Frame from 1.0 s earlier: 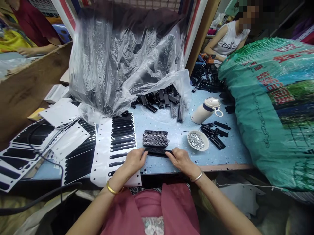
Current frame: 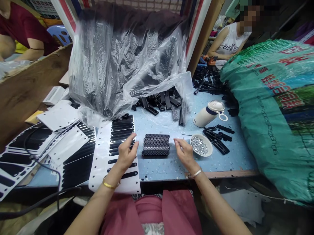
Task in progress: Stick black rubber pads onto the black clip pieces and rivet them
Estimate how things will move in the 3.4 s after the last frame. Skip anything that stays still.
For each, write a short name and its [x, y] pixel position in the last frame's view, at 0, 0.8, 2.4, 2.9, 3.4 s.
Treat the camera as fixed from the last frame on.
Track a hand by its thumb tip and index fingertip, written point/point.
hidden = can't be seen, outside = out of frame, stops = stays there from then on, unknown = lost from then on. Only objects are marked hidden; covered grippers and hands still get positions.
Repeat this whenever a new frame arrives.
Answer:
stack of black clip pieces: [156, 153] [159, 161] stops
block of patterned black clip pieces: [156, 142] [159, 149] stops
white backing sheet of black pads: [116, 154] [116, 154] [116, 154] [116, 154] [108, 171]
left hand: [138, 141]/[138, 135] [146, 139]/[150, 139] unknown

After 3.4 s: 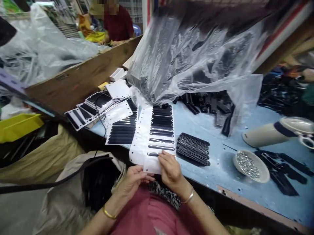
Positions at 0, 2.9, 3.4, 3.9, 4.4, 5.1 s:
white backing sheet of black pads: [156, 137] [153, 142] [155, 141] [154, 139] [153, 142] [149, 133]
black rubber pad strip: [158, 155] [158, 155] [155, 159] [154, 157] [173, 149] [204, 164]
right hand: [166, 164]/[158, 157] [151, 160]/[152, 156] [157, 164]/[156, 158] [155, 160]/[152, 159] [175, 146]/[172, 146] [207, 167]/[205, 163]

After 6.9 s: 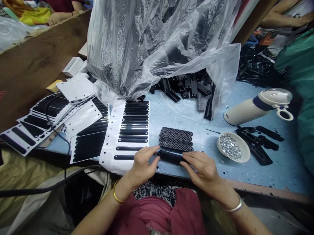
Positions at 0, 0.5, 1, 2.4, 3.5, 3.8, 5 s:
stack of black clip pieces: [171, 158] [171, 156] [170, 157] [170, 157] [171, 158] [172, 158] [179, 159]
black rubber pad strip: [171, 155] [171, 153] [170, 154] [170, 155] [171, 156] [172, 156] [178, 156]
left hand: [158, 156]/[162, 147] [156, 156]/[163, 148] [157, 157]/[163, 150] [160, 156]/[165, 155] [162, 158]/[166, 152] [161, 156]/[167, 154] [168, 158]/[171, 153]
right hand: [184, 161]/[179, 158] [182, 160]/[178, 158] [181, 159]/[178, 158] [181, 159]/[177, 159] [181, 160]/[176, 157] [181, 161]/[178, 156] [191, 164]/[192, 156]

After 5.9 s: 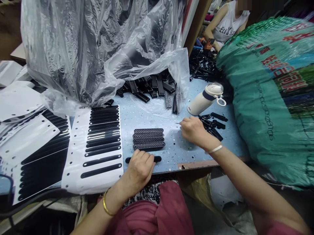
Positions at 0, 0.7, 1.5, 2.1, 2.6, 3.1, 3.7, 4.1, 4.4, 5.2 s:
thin metal pick tool: [179, 123] [172, 150] [166, 167] [163, 161] [162, 162] [179, 144] [181, 149] stops
left hand: [154, 161]/[155, 163] [153, 166]/[156, 161] [158, 172]/[159, 169] [157, 163]/[158, 160] [157, 162]/[159, 160] [156, 161]/[159, 160] [156, 161]/[159, 160] [156, 161]/[158, 161] [146, 166]/[151, 161] [140, 165]/[147, 162]
right hand: [184, 129]/[182, 131] [173, 150]/[173, 155] [170, 168]/[165, 171] [166, 159]/[163, 164] [162, 160]/[165, 167] [182, 148]/[176, 147] [183, 150]/[179, 146] [159, 160]/[162, 164] [160, 158]/[162, 163] [160, 156]/[164, 162]

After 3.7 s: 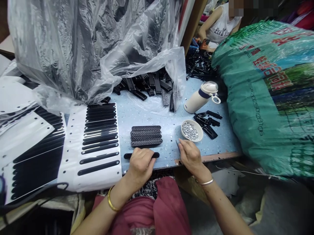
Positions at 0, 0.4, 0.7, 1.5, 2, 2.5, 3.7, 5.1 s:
left hand: [154, 156]/[157, 156] [153, 157]/[156, 156] [144, 161]/[149, 156] [138, 160]/[145, 157] [138, 160]/[144, 159] [138, 160]/[143, 158] [138, 160]/[144, 158] [145, 172]/[156, 164]
right hand: [180, 146]/[176, 141] [157, 155]/[159, 159] [157, 153]/[160, 158] [158, 152]/[162, 157] [154, 153]/[157, 160] [158, 150]/[162, 156] [159, 151]/[163, 158] [153, 153]/[153, 156]

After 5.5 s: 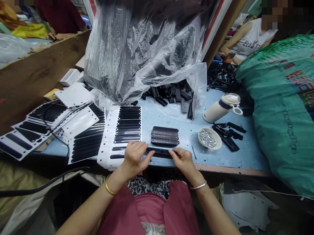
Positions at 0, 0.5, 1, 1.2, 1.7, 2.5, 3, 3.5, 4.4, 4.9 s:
stack of black clip pieces: [159, 153] [163, 155] [161, 155] [161, 155] [161, 155] [161, 155] [161, 155] [162, 152] [165, 148] [165, 148]
white backing sheet of black pads: [122, 137] [122, 137] [122, 137] [123, 140] [125, 140] [123, 147] [123, 141] [127, 133] stops
black rubber pad strip: [159, 150] [163, 152] [160, 153] [160, 153] [160, 153] [160, 153] [160, 153] [162, 150] [165, 146] [165, 146]
black rubber pad strip: [122, 157] [122, 157] [122, 157] [122, 157] [129, 167] [125, 158] [176, 140] [187, 148] [165, 144] [176, 141]
left hand: [154, 151]/[151, 147] [162, 148]/[157, 152] [106, 158]/[107, 161] [102, 167]/[103, 171] [117, 177]/[118, 173] [114, 171]/[117, 168] [116, 170]/[112, 171] [150, 151]/[153, 147] [159, 141]/[157, 144] [155, 141]/[154, 138]
right hand: [170, 150]/[169, 153] [172, 149]/[170, 153] [178, 159]/[174, 157] [139, 166]/[131, 164] [129, 174]/[123, 169] [123, 156]/[120, 160] [176, 146]/[175, 140] [185, 147]/[183, 147] [176, 146]/[171, 142] [181, 142]/[179, 141]

